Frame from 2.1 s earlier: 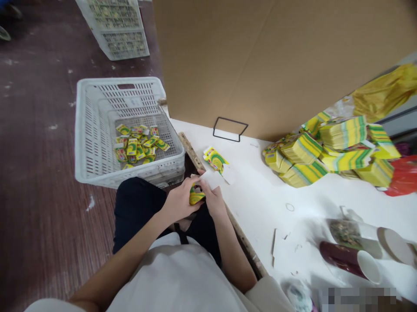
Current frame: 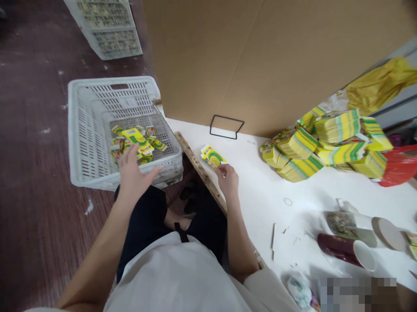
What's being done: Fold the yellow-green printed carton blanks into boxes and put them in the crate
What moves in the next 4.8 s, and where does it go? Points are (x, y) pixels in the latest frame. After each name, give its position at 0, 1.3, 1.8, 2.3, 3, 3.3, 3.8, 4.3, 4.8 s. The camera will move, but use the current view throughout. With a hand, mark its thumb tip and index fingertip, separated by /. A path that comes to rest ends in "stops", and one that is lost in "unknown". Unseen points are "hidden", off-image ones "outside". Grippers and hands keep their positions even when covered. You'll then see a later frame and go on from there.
yellow-green printed carton: (214, 159) (187, 179) (188, 181) (195, 191) (191, 186) (192, 181) hidden hidden hidden
yellow-green printed carton: hidden (213, 158) (213, 158) (213, 158) (213, 158) (213, 158) (214, 157) (212, 157) (174, 174)
left hand: (163, 166)/(141, 143) (185, 177)/(183, 174) (193, 199)/(187, 165) (200, 202)/(200, 182) (189, 197)/(190, 180) (192, 191)/(189, 173) (183, 177)/(167, 161) (187, 183)/(180, 171) (173, 169)/(187, 169)
right hand: (216, 169)/(216, 168) (189, 186)/(192, 182) (198, 185)/(189, 189) (196, 182)/(192, 171) (196, 193)/(191, 185) (193, 191)/(198, 170) (216, 171)/(220, 167) (215, 169)/(218, 165) (185, 193)/(189, 186)

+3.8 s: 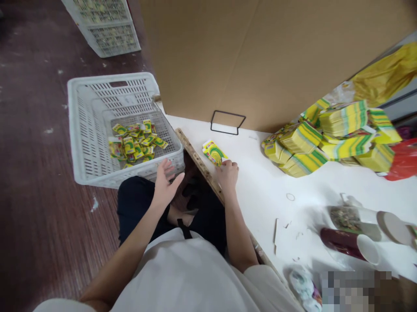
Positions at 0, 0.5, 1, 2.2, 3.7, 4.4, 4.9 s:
yellow-green printed carton: (215, 153) (213, 153) (176, 171) (194, 178) (194, 184) hidden hidden
yellow-green printed carton: hidden hidden (213, 154) (213, 154) (213, 154) (215, 153) (176, 174)
left hand: (185, 174)/(168, 159) (189, 180)/(181, 169) (174, 166)/(188, 166) (197, 194)/(193, 171) (192, 197)/(194, 179) (182, 174)/(168, 158) (176, 173)/(184, 167)
right hand: (218, 168)/(221, 164) (216, 166)/(219, 162) (186, 190)/(190, 183) (200, 180)/(213, 158) (196, 191)/(192, 186) (216, 166)/(221, 162) (187, 187)/(195, 178)

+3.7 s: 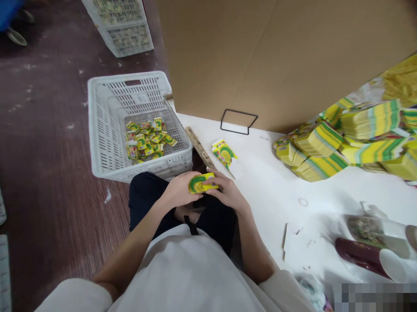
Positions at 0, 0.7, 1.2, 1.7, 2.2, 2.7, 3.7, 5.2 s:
yellow-green printed carton: (224, 153) (224, 152) (185, 171) (189, 177) (196, 172) (201, 170) (206, 187) (149, 150)
left hand: (200, 195)/(202, 177) (190, 172)/(177, 156) (186, 171)/(193, 165) unknown
right hand: (204, 190)/(200, 184) (224, 165)/(230, 162) (195, 185)/(203, 176) (190, 190)/(196, 185) (199, 185)/(204, 184) (210, 178)/(208, 179) (213, 177)/(198, 169) (226, 166)/(231, 163)

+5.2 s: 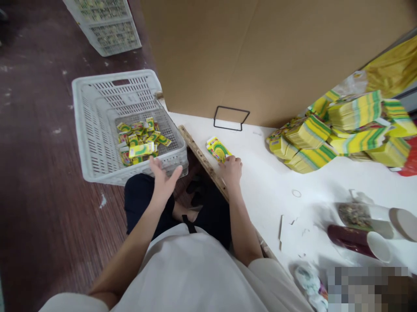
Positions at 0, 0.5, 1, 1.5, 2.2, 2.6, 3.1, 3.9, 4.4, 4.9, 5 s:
yellow-green printed carton: (219, 150) (221, 148) (174, 175) (199, 167) (201, 188) (199, 178) (198, 179) hidden hidden hidden hidden
yellow-green printed carton: hidden hidden (218, 151) (218, 151) (218, 151) (218, 151) (218, 151) (219, 150) (175, 169) (195, 172) (194, 175)
left hand: (180, 165)/(151, 154) (194, 180)/(186, 160) (170, 165)/(180, 169) (174, 164)/(178, 158) (200, 196)/(207, 173) (198, 191)/(197, 165) (196, 191)/(197, 173) (194, 174)/(183, 161) (178, 162)/(182, 165) (173, 165)/(183, 158) (181, 174)/(183, 154)
right hand: (222, 163)/(226, 159) (222, 163)/(227, 160) (180, 196)/(189, 179) (209, 174)/(203, 170) (202, 179)/(192, 166) (202, 178)/(199, 162) (201, 188)/(199, 179) (221, 163)/(226, 159) (181, 195)/(190, 178) (208, 173)/(203, 174) (209, 176)/(201, 178)

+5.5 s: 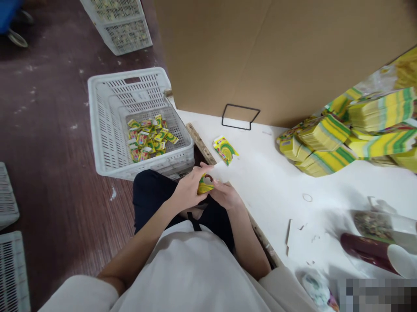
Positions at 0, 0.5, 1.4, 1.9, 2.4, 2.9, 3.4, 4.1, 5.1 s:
yellow-green printed carton: (207, 183) (207, 180) (179, 154) hidden hidden hidden hidden hidden hidden
yellow-green printed carton: (225, 150) (225, 150) (225, 150) (224, 149) (179, 168) (199, 169) (208, 173) (205, 177) (202, 176)
left hand: (207, 190)/(211, 169) (205, 193)/(208, 171) (192, 167)/(169, 147) (200, 173)/(185, 155) (175, 160)/(188, 162) (189, 164)/(193, 163) (206, 186)/(203, 164) (203, 187)/(203, 165) (201, 188)/(201, 170)
right hand: (214, 175)/(198, 165) (204, 180)/(201, 165) (214, 167)/(219, 158) (227, 163)/(233, 160) (191, 188)/(195, 178) (210, 173)/(207, 172) (212, 171)/(224, 152) (207, 176)/(204, 160) (205, 183)/(199, 180)

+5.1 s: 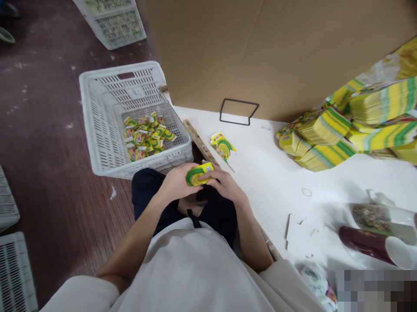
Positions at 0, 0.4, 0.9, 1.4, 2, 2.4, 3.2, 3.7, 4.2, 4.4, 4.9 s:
yellow-green printed carton: (199, 174) (200, 177) (160, 140) hidden hidden hidden hidden hidden hidden hidden hidden
yellow-green printed carton: (223, 146) (223, 146) (224, 146) (220, 146) (179, 167) (202, 164) (205, 178) (203, 172) (204, 173) (159, 133) hidden
left hand: (200, 186)/(200, 168) (201, 188)/(202, 170) (166, 153)/(149, 145) (194, 169)/(185, 157) (178, 157)/(183, 161) (176, 157)/(188, 156) (208, 188)/(207, 171) (201, 183)/(199, 166) (203, 184)/(201, 165) (167, 150)/(153, 143) (197, 167)/(187, 157)
right hand: (203, 181)/(197, 179) (205, 185)/(199, 179) (220, 159)/(224, 156) (227, 159)/(229, 156) (183, 191)/(192, 176) (217, 167)/(213, 166) (208, 170)/(203, 159) (206, 176)/(201, 162) (207, 179)/(212, 156) (223, 157)/(229, 152) (224, 159)/(227, 156)

